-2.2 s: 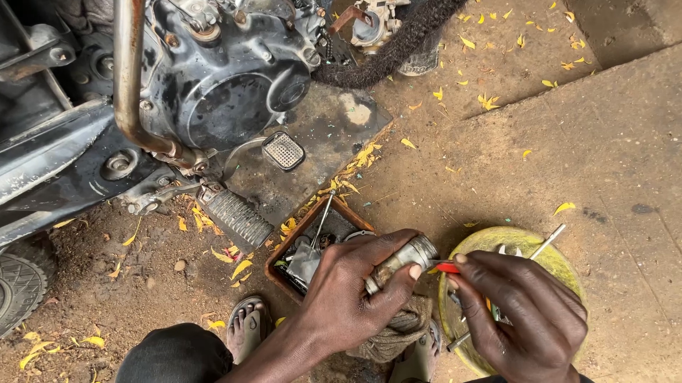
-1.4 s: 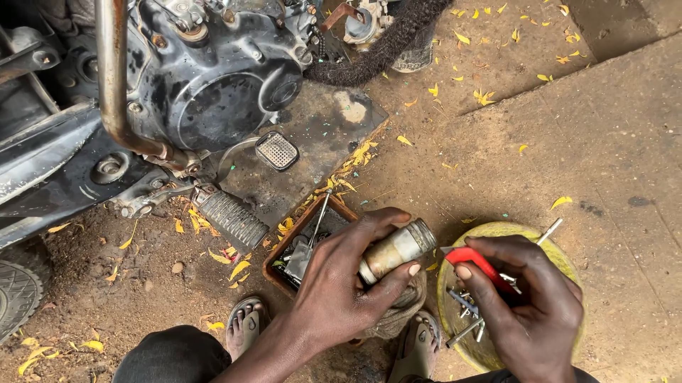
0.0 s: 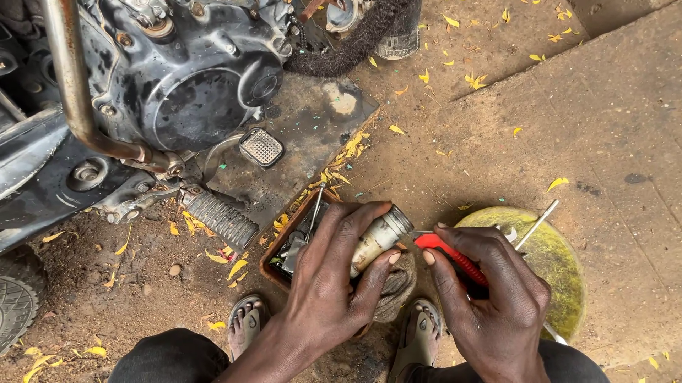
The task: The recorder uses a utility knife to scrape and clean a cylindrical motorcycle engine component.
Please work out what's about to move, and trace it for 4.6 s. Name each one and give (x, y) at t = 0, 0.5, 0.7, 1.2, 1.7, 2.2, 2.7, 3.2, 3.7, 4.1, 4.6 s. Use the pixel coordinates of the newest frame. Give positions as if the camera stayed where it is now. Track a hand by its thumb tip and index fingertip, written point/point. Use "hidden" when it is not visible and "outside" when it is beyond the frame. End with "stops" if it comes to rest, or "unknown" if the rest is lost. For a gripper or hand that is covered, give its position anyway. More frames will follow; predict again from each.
metal cylindrical tube: (379, 238) (379, 238) (380, 238) (383, 239) (373, 231) (374, 232) (374, 235) (375, 237) (381, 249) (387, 259) (386, 259)
red utility knife: (466, 265) (460, 265) (460, 264) (461, 266) (463, 267) (443, 278) (438, 292) (435, 293) (481, 263) (479, 267) (453, 259)
brown rag: (393, 290) (395, 289) (396, 289) (397, 290) (391, 291) (387, 296) (388, 302) (384, 310) (379, 322) stops
left hand: (394, 256)/(383, 206) (396, 256)/(378, 210) (396, 257)/(378, 211) (396, 258)/(381, 212) (386, 248)/(374, 206) (382, 244)/(376, 205) (384, 247)/(378, 210) (379, 245)/(382, 214) (390, 254)/(394, 228) (397, 264)/(400, 232) (402, 264)/(401, 237)
right hand: (430, 253)/(445, 234) (429, 254)/(444, 232) (430, 253)/(445, 231) (430, 254)/(445, 232) (433, 254)/(447, 231) (428, 256)/(440, 229) (430, 258)/(442, 233) (432, 259)/(446, 234) (450, 255)/(465, 234) (451, 256)/(457, 239) (448, 257)/(455, 245)

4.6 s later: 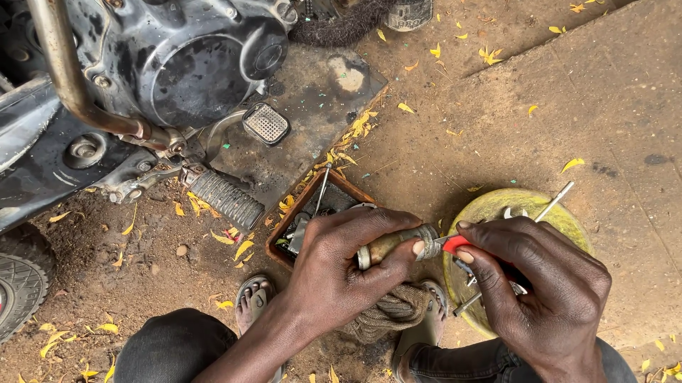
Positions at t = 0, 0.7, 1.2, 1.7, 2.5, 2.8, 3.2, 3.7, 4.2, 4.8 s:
metal cylindrical tube: (396, 246) (397, 244) (389, 224) (385, 206) (369, 230) (375, 243) (374, 247) (374, 249) (372, 254) (372, 257)
red utility knife: (469, 247) (454, 251) (502, 252) (427, 256) (408, 302) (407, 308) (407, 309) (398, 313) (403, 315) (403, 317)
brown rag: (388, 312) (385, 312) (388, 296) (388, 297) (378, 332) (377, 338) (376, 341) stops
left hand: (413, 251)/(413, 223) (406, 247)/(409, 225) (399, 234)/(405, 204) (397, 221)/(398, 169) (355, 231)/(363, 191) (355, 237)/(366, 201) (353, 240)/(369, 208) (353, 243)/(365, 209) (346, 242)/(365, 208) (349, 245)/(371, 212)
right hand: (463, 245)/(471, 232) (464, 255)/(466, 237) (472, 246)/(480, 233) (427, 257)/(434, 229) (416, 254)/(418, 227) (411, 259)/(420, 230) (410, 260)/(419, 233) (399, 265)/(414, 241) (409, 264)/(424, 243) (407, 268)/(420, 248)

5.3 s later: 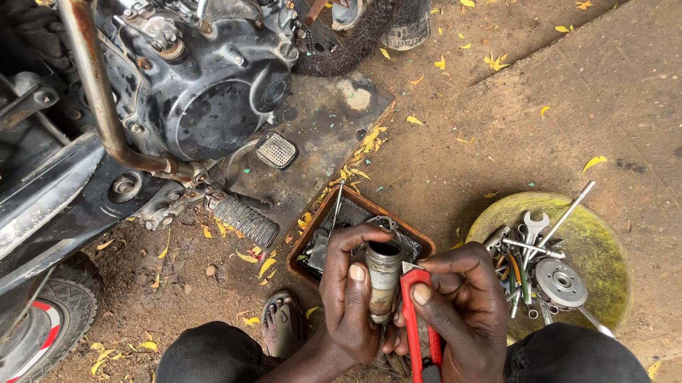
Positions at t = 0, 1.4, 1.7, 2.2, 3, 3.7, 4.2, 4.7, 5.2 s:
right hand: (423, 287)/(432, 265) (418, 294)/(430, 270) (422, 292)/(431, 268) (417, 295)/(425, 269) stops

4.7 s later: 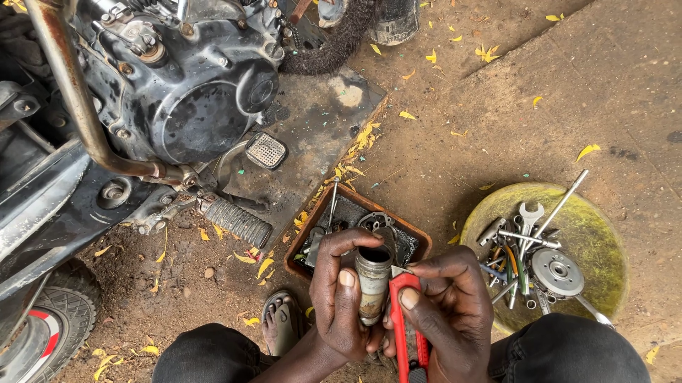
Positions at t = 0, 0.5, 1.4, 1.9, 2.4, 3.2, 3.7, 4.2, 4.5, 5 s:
metal cylindrical tube: (372, 284) (372, 283) (379, 281) (395, 296) (402, 303) (411, 301) (407, 299) (397, 286) (392, 288) (392, 289)
red utility knife: (410, 343) (410, 344) (422, 336) (490, 324) (491, 325) (492, 328) (493, 324) (497, 291) (480, 310) (511, 288)
brown rag: (379, 366) (379, 366) (376, 358) (347, 373) (344, 375) (346, 372) (348, 370) (343, 364) (333, 366) (332, 369)
left hand: (345, 269)/(371, 241) (346, 269)/(370, 239) (353, 263)/(385, 234) (392, 263)/(426, 269) (408, 272)/(429, 287) (411, 273)/(432, 282) (408, 274)/(430, 282) (396, 256)/(423, 269) (393, 263)/(423, 274) (393, 265)/(422, 270)
right hand: (410, 295)/(420, 270) (408, 295)/(418, 270) (428, 293)/(434, 263) (432, 304)/(446, 272) (430, 306)/(436, 284) (437, 308)/(434, 280) (440, 295)/(438, 280) (480, 309)/(478, 272) (453, 333)/(485, 288) (434, 319)/(439, 298)

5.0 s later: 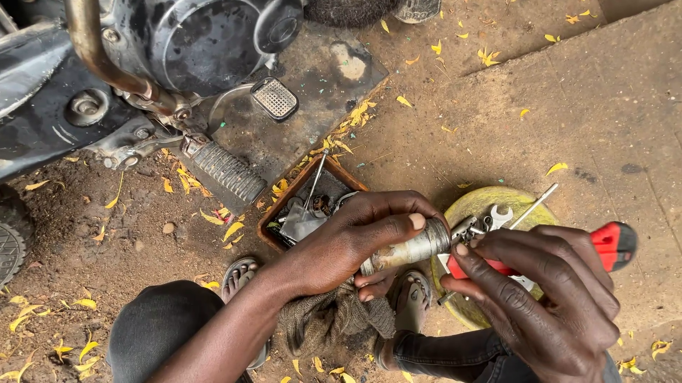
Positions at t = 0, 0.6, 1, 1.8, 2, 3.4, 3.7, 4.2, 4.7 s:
red utility knife: (538, 256) (549, 258) (525, 259) (533, 258) (533, 258) (530, 257) (530, 256) (532, 255) (535, 305)
right hand: (445, 283)/(461, 260) (445, 274)/(461, 253) (447, 268)/(469, 245) (443, 276)/(455, 254) (444, 272)/(456, 253) (445, 276)/(455, 254) (445, 270)/(456, 250) (444, 264)/(458, 245) (471, 266)/(487, 248)

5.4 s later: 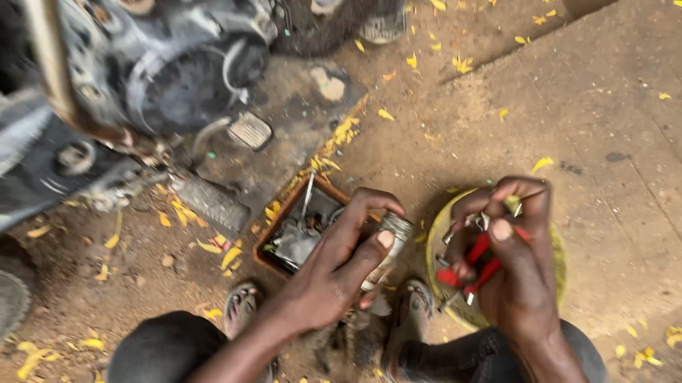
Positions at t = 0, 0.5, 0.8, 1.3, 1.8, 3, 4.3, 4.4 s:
metal cylindrical tube: (386, 250) (377, 257) (374, 259) (374, 260) (374, 261) (372, 261) (366, 256) (365, 256)
red utility knife: (482, 263) (429, 264) (449, 253) (425, 245) (424, 250) (420, 244) (408, 234) (407, 234)
brown rag: (346, 343) (366, 330) (367, 331) (365, 333) (366, 332) (363, 330) (356, 327) (356, 328)
left hand: (392, 240)/(403, 221) (365, 230)/(387, 219) (361, 229)/(384, 221) (361, 230)/(383, 222) (360, 230)/(385, 222) (357, 228)/(383, 222) (355, 221)/(381, 223) (354, 219)/(379, 224)
right hand: (494, 218)/(498, 203) (436, 238)/(424, 222) (429, 249)/(447, 229) (422, 251)/(441, 235) (420, 257)/(440, 239) (420, 249)/(437, 232) (413, 242)/(423, 224) (410, 241)/(422, 223)

